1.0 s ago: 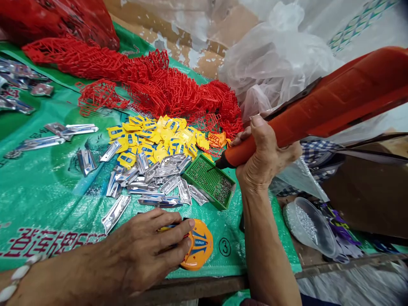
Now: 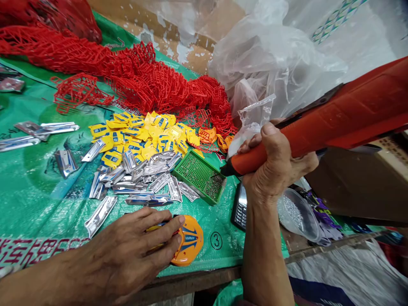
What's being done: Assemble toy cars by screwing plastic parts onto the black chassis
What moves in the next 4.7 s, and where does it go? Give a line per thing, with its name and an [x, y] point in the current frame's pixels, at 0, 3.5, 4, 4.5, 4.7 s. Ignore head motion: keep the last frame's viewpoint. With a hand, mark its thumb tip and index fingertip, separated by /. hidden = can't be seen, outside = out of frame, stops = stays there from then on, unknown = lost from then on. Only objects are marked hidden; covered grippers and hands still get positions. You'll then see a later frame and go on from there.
red electric screwdriver: [325, 123] hidden hidden hidden [328, 188]
left hand: [163, 260]/[183, 248] [178, 259]/[179, 233] [177, 256]/[177, 233] [179, 255]/[181, 233] [177, 254]/[183, 231]

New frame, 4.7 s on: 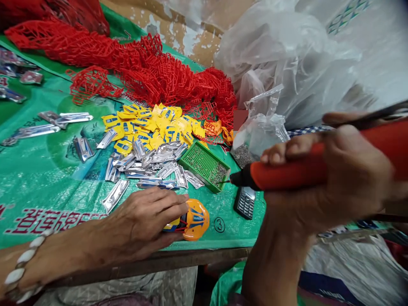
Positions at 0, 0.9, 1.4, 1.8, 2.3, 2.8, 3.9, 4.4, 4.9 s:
red electric screwdriver: [325, 163] [317, 130] [311, 131] [328, 131] [402, 111] outside [376, 124] [379, 121] [343, 169]
orange, red and black toy car: [177, 221] [179, 221] [178, 221] [177, 221] [168, 220] stops
left hand: [185, 230]/[190, 212] [186, 227]/[192, 210] [185, 229]/[191, 212] [184, 229]/[191, 213] [199, 175]/[195, 167] [221, 167]/[205, 162] [212, 163]/[201, 168] [215, 164]/[205, 169] [210, 179]/[208, 177]
right hand: [328, 135]/[335, 127] [268, 126]/[274, 127] [265, 128]/[273, 127] [305, 114]/[308, 113] [355, 88]/[354, 97] [350, 89]/[368, 98] [338, 98]/[344, 108] [335, 97]/[342, 108] [389, 116]/[389, 123]

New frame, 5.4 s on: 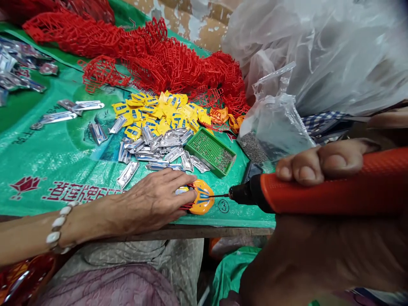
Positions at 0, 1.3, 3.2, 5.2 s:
red electric screwdriver: hidden [330, 188] hidden [342, 187]
left hand: [186, 201]/[192, 200] [188, 203]/[192, 199] [187, 203]/[195, 200] [193, 206]/[203, 202]

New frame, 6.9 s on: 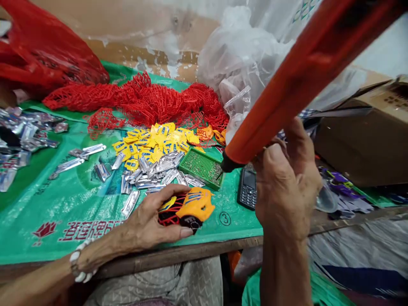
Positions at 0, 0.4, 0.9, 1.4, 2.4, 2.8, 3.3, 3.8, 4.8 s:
red electric screwdriver: [300, 76] [231, 72] stops
orange, red and black toy car: [182, 210] [178, 212] [187, 203] [190, 200] [188, 191] [173, 205] [156, 215] [159, 214] [163, 214]
silver plastic side panel: hidden hidden hidden hidden hidden hidden hidden [183, 181] [160, 213]
left hand: [188, 231]/[189, 191] [178, 189]/[186, 205] [182, 198]/[195, 193] [185, 218]/[190, 185] [180, 202]/[175, 160] [168, 223]/[168, 195] [148, 234]/[156, 204] [152, 231]/[160, 203] [160, 230]/[166, 203]
right hand: [269, 146]/[284, 118] [217, 176]/[210, 169] [203, 190]/[203, 183] [217, 197]/[217, 185] [205, 202]/[215, 184] [189, 216]/[193, 200] [187, 186]/[191, 188] [185, 184]/[183, 188] [185, 241]/[167, 230]

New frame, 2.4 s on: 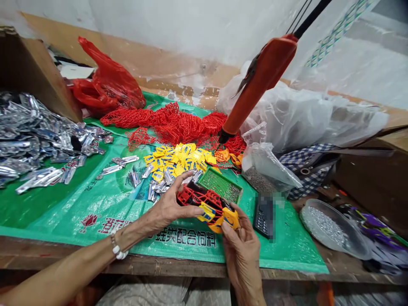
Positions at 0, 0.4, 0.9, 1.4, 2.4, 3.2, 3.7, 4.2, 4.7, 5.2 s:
orange, red and black toy car: [207, 207] [191, 218] [176, 225] [178, 224] [182, 224] [180, 222] [179, 223] [178, 221] [182, 228] [185, 213]
silver plastic side panel: hidden hidden hidden [200, 197] [182, 223] [179, 223] [179, 225] [179, 222] [205, 213] [180, 233]
left hand: [203, 213]/[197, 177] [187, 234]/[187, 207] [168, 241]/[177, 213] [171, 239]/[180, 214] [180, 238]/[186, 215] [180, 231]/[187, 218] [179, 236]/[187, 216] [181, 235]/[188, 216] [175, 233]/[184, 216] [181, 198]/[183, 201]
right hand: [223, 220]/[231, 204] [206, 231]/[210, 216] [204, 203]/[206, 205] [201, 200]/[199, 204] [204, 253]/[186, 239] [197, 236]/[188, 230] [196, 237]/[185, 229] [192, 235]/[183, 224] [208, 212]/[209, 199] [193, 240]/[180, 233]

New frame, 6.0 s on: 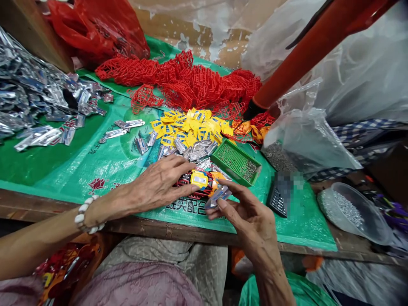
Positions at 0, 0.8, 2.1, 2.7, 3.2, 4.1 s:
orange, red and black toy car: [196, 183] [207, 188] [219, 196] [218, 193] [221, 195] [223, 196]
silver plastic side panel: [218, 197] [225, 201] [213, 196] [219, 191] [221, 189] [223, 192]
left hand: [196, 188]/[196, 171] [217, 182]/[219, 187] [223, 214]/[235, 188] [224, 192]/[227, 182] [226, 193]/[235, 173] [232, 207]/[239, 171]
right hand: [218, 200]/[217, 181] [231, 204]/[235, 201] [222, 197]/[222, 196] [229, 199]/[226, 189] [227, 198]/[230, 185] [228, 199]/[229, 185]

